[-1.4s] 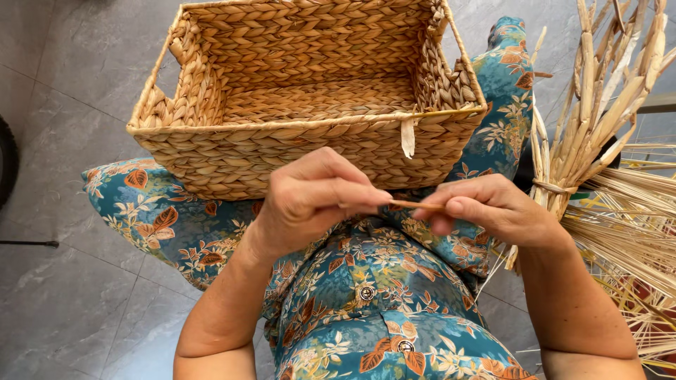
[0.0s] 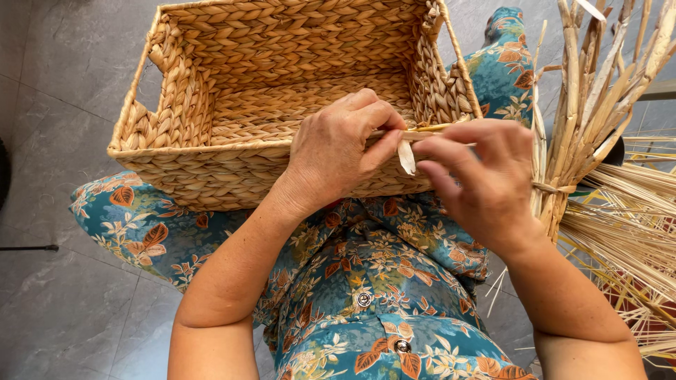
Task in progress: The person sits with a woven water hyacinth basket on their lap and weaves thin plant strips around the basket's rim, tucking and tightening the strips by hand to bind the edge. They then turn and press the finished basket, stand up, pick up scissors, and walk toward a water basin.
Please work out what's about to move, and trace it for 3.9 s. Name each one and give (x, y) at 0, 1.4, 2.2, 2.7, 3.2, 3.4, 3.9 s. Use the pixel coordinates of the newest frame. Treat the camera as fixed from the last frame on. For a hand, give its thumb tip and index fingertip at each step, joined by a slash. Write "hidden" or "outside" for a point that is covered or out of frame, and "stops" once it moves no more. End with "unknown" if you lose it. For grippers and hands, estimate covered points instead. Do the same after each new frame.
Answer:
woven water hyacinth basket: (298, 103) (292, 78) (293, 68) (290, 67) (289, 62) stops
thin dried plant strip: (416, 135) (401, 32) (430, 14) (402, 14) (381, 16) stops
left hand: (401, 134)/(394, 130) (399, 115)/(398, 107) (404, 88)/(392, 88) (405, 109)/(390, 95) (393, 109)/(379, 70) (397, 96)/(380, 81) (393, 78)/(380, 86)

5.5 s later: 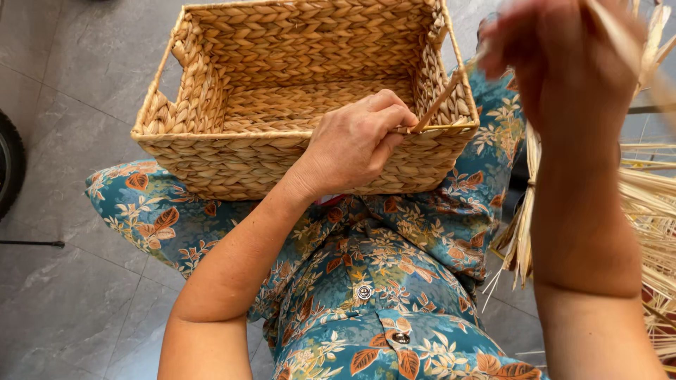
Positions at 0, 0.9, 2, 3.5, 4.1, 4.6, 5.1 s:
thin dried plant strip: (465, 72) (443, 59) (407, 61) (496, 152) (443, 82) (424, 55) (450, 60)
left hand: (406, 138)/(407, 127) (408, 143)/(404, 130) (411, 120)/(399, 119) (406, 113)/(391, 112) (398, 137)/(407, 126) (404, 113)/(405, 116) (421, 142)/(407, 132)
right hand: (570, 0)/(523, 26) outside/(456, 18) (434, 72)/(428, 50) (541, 168)/(504, 167) (504, 38)/(479, 66) outside/(444, 10) outside/(462, 26)

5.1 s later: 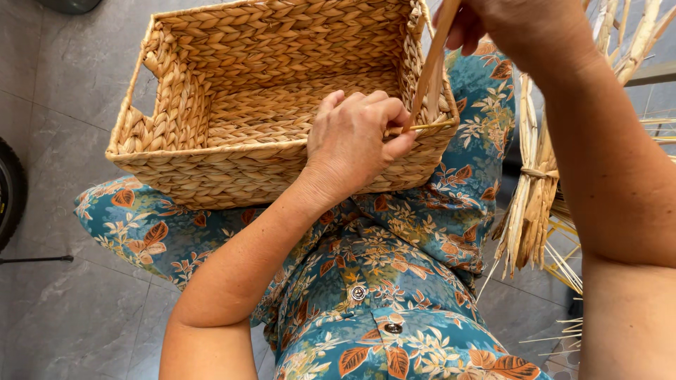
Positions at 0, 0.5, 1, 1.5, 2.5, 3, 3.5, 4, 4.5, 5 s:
thin dried plant strip: (437, 47) (411, 50) (398, 48) (495, 223) (517, 205) (416, 47) (424, 54) (411, 56) (404, 70) (483, 248)
left hand: (413, 136)/(398, 125) (409, 131)/(394, 116) (400, 114)/(388, 116) (400, 106)/(386, 118) (397, 125)/(411, 120) (419, 122)/(398, 120) (413, 129)/(400, 120) (412, 127)/(394, 116) (412, 110)/(395, 114) (415, 108)/(395, 116)
right hand: outside/(448, 10) outside/(416, 20) (416, 44)/(414, 40) (516, 217)/(529, 221) (477, 196)/(448, 181) unknown

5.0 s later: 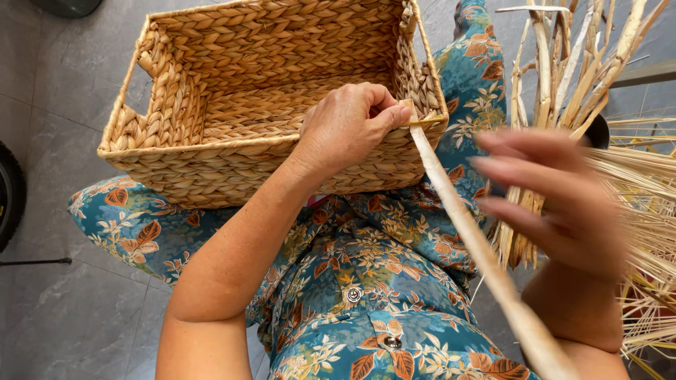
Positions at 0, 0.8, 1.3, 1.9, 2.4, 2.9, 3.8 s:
thin dried plant strip: (477, 248) (525, 113) (418, 51) (432, 52) (425, 56) (421, 66) (429, 192)
left hand: (409, 109)/(390, 117) (405, 126)/(410, 120) (410, 115)/(404, 112) (422, 127)/(412, 118) (421, 133)/(415, 114) (411, 131)/(405, 122) (413, 108)/(399, 116)
right hand: (478, 207)/(482, 161) (524, 104)/(503, 105) unknown

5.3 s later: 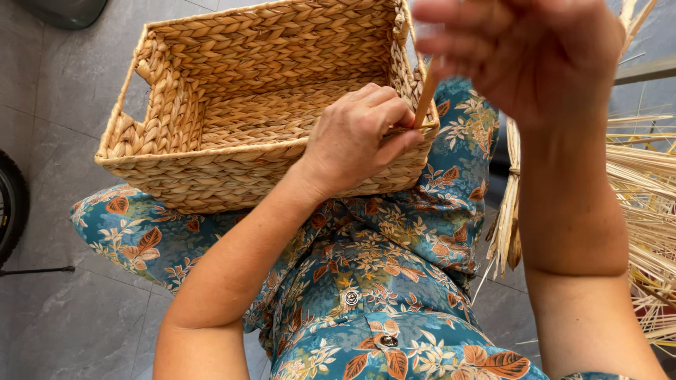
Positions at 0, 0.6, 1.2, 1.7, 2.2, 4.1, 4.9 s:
thin dried plant strip: (429, 89) (431, 51) (428, 53) (415, 58) (425, 71) (483, 61) (426, 64)
left hand: (416, 135)/(401, 126) (418, 109)/(401, 116) (416, 108)/(401, 111) (413, 132)/(400, 113) (417, 117)/(408, 113) (414, 129)/(408, 120) (414, 136)/(406, 105)

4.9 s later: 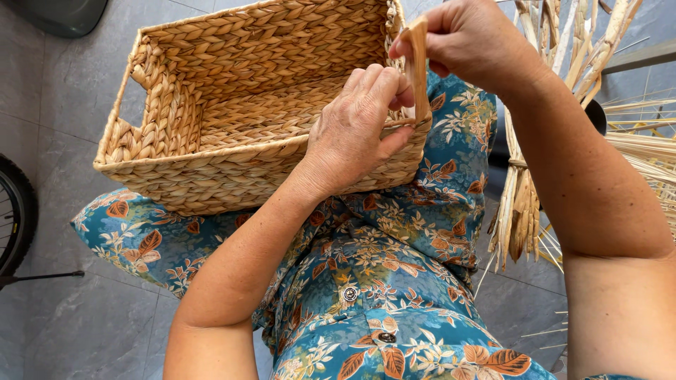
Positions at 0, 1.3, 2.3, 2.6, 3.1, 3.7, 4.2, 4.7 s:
thin dried plant strip: (418, 58) (496, 189) (470, 49) (459, 47) (416, 76) (415, 81) (542, 175) (483, 172)
left hand: (408, 131)/(399, 100) (415, 106)/(393, 111) (407, 126)/(399, 117) (406, 127)/(396, 116) (411, 134)/(402, 107) (422, 110)/(408, 107) (413, 117)/(406, 111) (394, 114)/(403, 113)
right hand: (406, 41)/(398, 52) (461, 169)/(450, 147) outside (439, 38)/(429, 46) (403, 71)/(395, 81) (410, 137)/(424, 128) (656, 210)/(634, 210) (574, 100)/(561, 102)

